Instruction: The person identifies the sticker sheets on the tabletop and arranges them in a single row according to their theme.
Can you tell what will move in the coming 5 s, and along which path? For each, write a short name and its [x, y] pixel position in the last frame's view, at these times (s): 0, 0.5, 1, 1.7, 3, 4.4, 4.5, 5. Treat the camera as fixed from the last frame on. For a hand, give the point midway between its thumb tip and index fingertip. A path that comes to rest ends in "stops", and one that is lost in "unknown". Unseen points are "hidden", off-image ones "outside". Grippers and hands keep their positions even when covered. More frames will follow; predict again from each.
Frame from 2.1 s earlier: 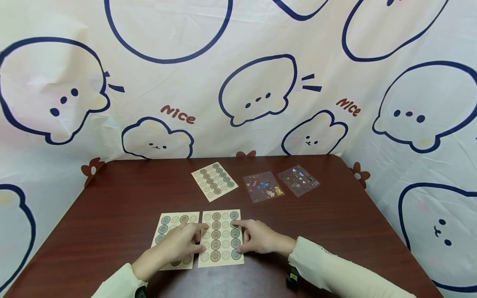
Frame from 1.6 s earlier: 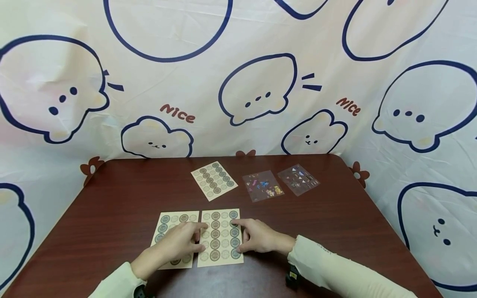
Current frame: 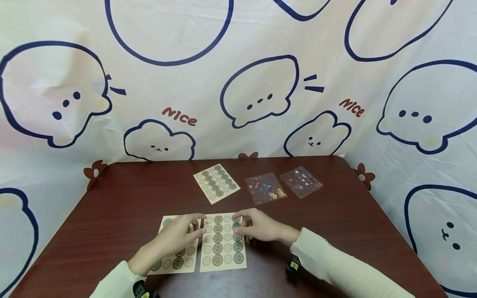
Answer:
left hand: [201, 223] [197, 212] [195, 201] [196, 192] [204, 187] [202, 191] stops
right hand: [228, 225] [228, 212] [226, 197] [226, 185] [225, 181] [220, 187] stops

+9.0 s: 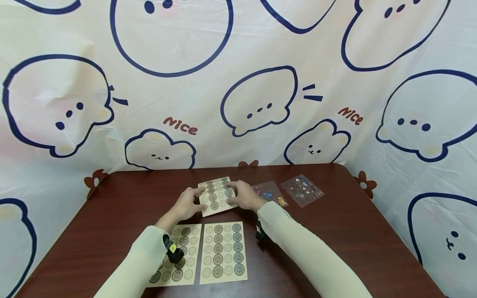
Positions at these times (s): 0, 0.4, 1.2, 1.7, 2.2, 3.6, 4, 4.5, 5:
cream sheet of round stickers: [218, 196] [219, 197] [219, 199] [223, 203] [229, 207] [261, 230] [268, 242] [270, 247] [268, 248]
left hand: [201, 196] [201, 197] [202, 198] [204, 202] [210, 205] [239, 231] [248, 240] [251, 246] [248, 250]
right hand: [221, 192] [222, 193] [224, 195] [228, 200] [235, 203] [268, 228] [277, 239] [278, 245] [276, 247]

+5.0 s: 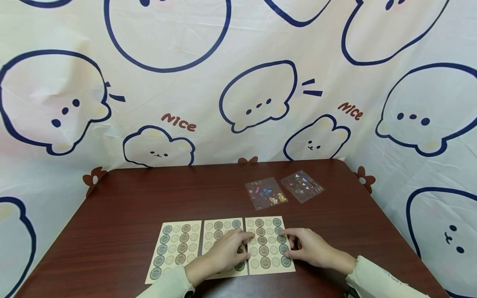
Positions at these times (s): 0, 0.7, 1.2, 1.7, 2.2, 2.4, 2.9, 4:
left hand: [248, 246] [249, 248] [249, 248] [250, 248] [249, 249] [249, 249] [249, 247] [243, 211]
right hand: [275, 243] [274, 242] [274, 241] [275, 242] [275, 242] [275, 243] [276, 241] [282, 211]

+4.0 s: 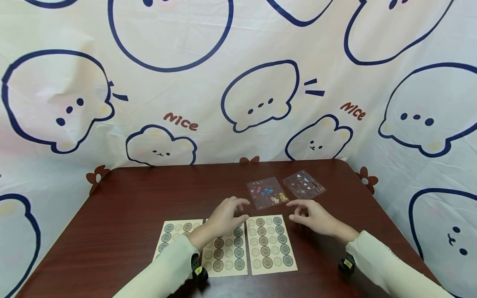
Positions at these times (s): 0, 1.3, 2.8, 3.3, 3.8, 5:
left hand: [244, 210] [246, 195] stops
right hand: [283, 211] [276, 192] [268, 191] stops

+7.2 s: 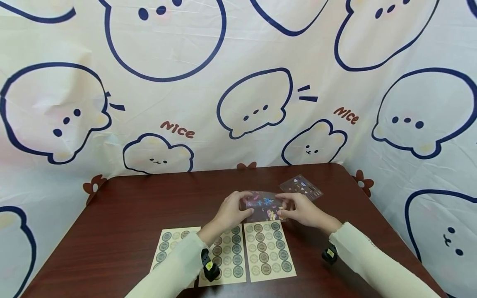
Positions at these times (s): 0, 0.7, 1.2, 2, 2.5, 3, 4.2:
clear sheet of colorful stickers: [264, 206] [270, 210] [277, 213] [284, 221] [289, 225] [297, 226] [308, 240]
left hand: [249, 203] [254, 208] [258, 213] [265, 221] [270, 224] [279, 227] [291, 240]
right hand: [271, 205] [278, 209] [283, 212] [289, 219] [295, 222] [304, 223] [313, 235]

